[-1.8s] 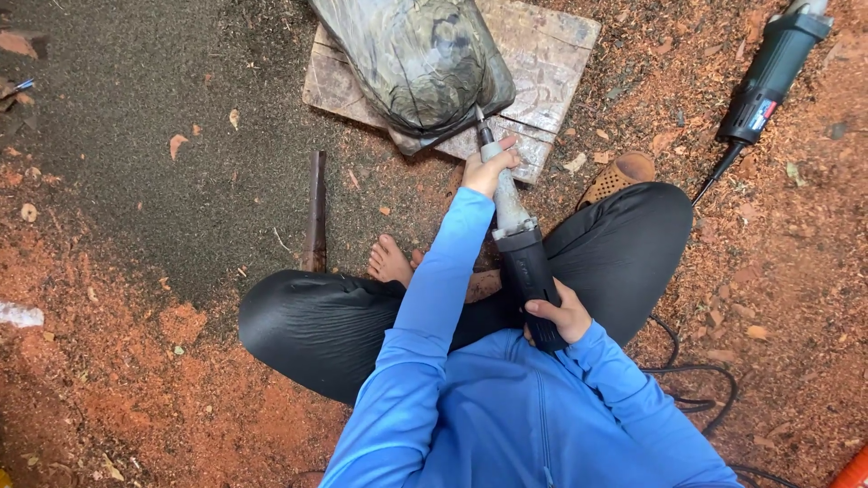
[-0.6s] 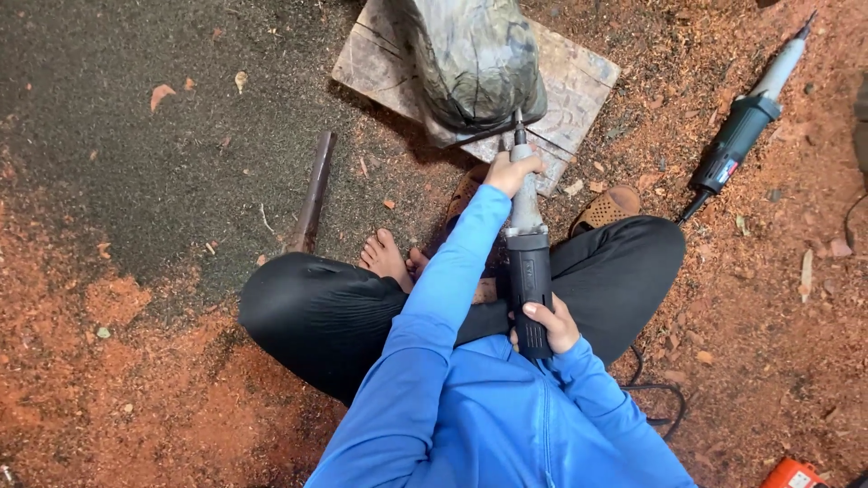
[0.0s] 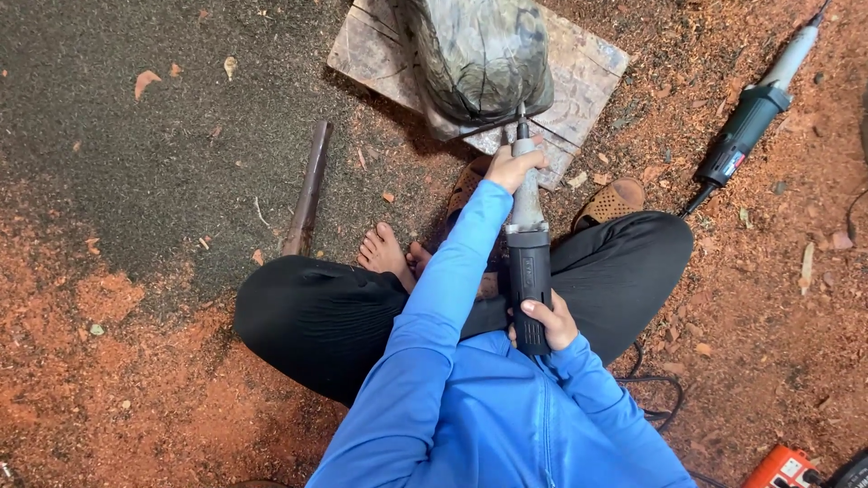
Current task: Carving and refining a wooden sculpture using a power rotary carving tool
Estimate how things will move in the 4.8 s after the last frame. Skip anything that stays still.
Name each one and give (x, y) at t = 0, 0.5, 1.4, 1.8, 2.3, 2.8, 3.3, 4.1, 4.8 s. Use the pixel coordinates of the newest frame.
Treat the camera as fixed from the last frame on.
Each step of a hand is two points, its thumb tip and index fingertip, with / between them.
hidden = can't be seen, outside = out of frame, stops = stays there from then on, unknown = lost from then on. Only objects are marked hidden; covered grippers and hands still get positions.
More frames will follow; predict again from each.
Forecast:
black and silver rotary carving tool: (528, 236) (526, 237) (527, 240) (546, 246) (745, 243) (750, 265) (735, 234) (743, 140) (494, 230)
left hand: (553, 159)/(547, 139) (552, 161)/(546, 142) (555, 161)/(550, 137) (570, 163)/(562, 152) (512, 124)/(510, 132) (308, 376)/(301, 385) (348, 323)/(332, 320) (359, 223)/(350, 222) (557, 167)/(532, 162)
right hand: (527, 302)/(524, 298) (528, 304)/(526, 300) (524, 308)/(526, 303) (548, 332)/(551, 315) (711, 377)/(662, 295) (618, 297)/(623, 247) (435, 266)/(429, 251) (601, 240)/(661, 202) (451, 305)/(466, 285)

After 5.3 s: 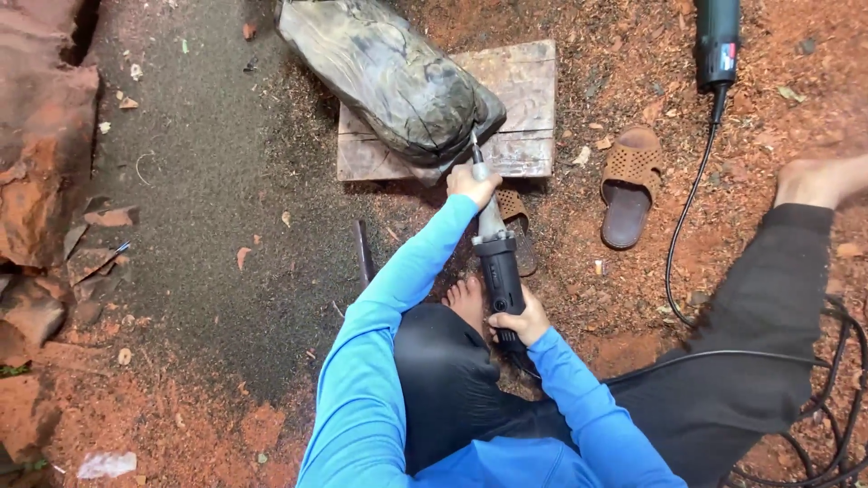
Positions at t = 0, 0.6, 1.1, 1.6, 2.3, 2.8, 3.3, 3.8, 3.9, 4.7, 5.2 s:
black and silver rotary carving tool: (495, 245) (493, 248) (489, 249) (486, 251) (484, 255) (483, 256) (483, 258) (482, 261) (484, 265) (487, 243) (484, 240)
left hand: (504, 178)/(482, 173) (497, 178)/(483, 177) (494, 181)/(479, 170) (493, 187)/(472, 168) (487, 194)/(469, 171) (487, 196)/(470, 167) (486, 200)/(472, 168) (480, 203)/(472, 172) (481, 208)/(480, 198) (497, 177)/(467, 161) (494, 178)/(476, 172)
right hand: (490, 319)/(501, 294) (491, 317)/(502, 295) (486, 318)/(499, 294) (477, 326)/(494, 298) (473, 328)/(492, 295) (472, 327)/(495, 294) (475, 323)/(497, 290) (480, 323)/(501, 290) (483, 327)/(502, 290) (493, 327)/(491, 309) (489, 324)/(486, 307)

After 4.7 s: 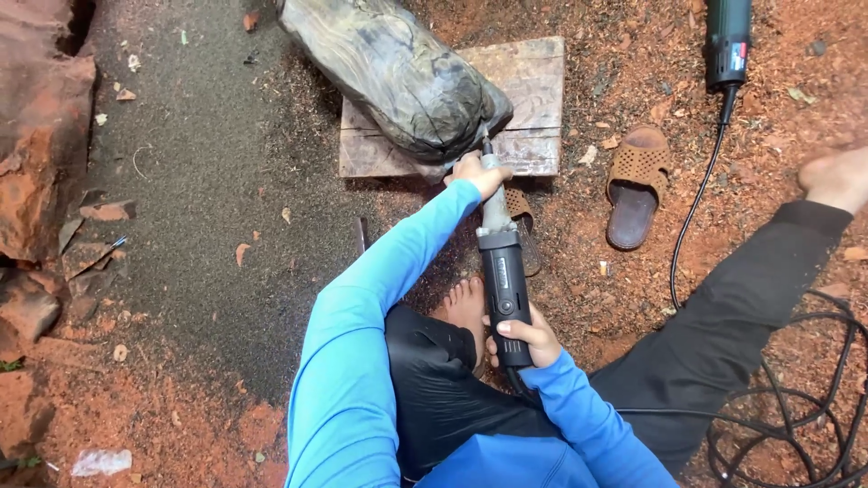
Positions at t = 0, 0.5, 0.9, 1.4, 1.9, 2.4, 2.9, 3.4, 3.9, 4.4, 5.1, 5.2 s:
black and silver rotary carving tool: (498, 239) (495, 236) (488, 235) (482, 237) (488, 240) (485, 232) (478, 228) (476, 228) (495, 213) (487, 206) (492, 211) (498, 211)
left hand: (509, 171)/(478, 154) (506, 171)/(487, 165) (502, 176)/(486, 169) (500, 175)/(482, 169) (509, 170)/(480, 157) (497, 162)/(474, 160) (490, 158)/(467, 160) (491, 156)/(469, 157) (491, 139)/(468, 141) (482, 133)/(455, 137) (492, 140)/(458, 144) (500, 138)/(468, 140)
right hand: (502, 326)/(501, 307) (499, 322)/(496, 304) (484, 321)/(484, 304) (468, 320)/(474, 299) (481, 325)/(487, 301) (479, 318)/(484, 292) (469, 311)/(477, 289) (461, 309)/(474, 281) (489, 292)/(503, 245) (481, 294)/(501, 249) (495, 292)/(501, 256) (498, 295)/(505, 258)

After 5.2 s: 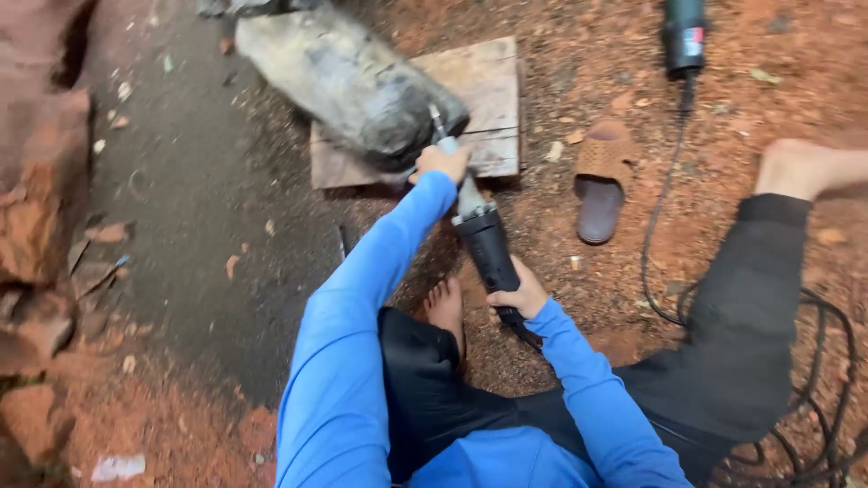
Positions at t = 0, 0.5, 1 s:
black and silver rotary carving tool: (477, 221) (478, 235) (472, 295)
left hand: (474, 149)/(445, 152) (477, 160)/(453, 159) (449, 221)/(447, 215)
right hand: (482, 304)/(488, 267) (478, 315)/(483, 280) (544, 408)/(528, 327)

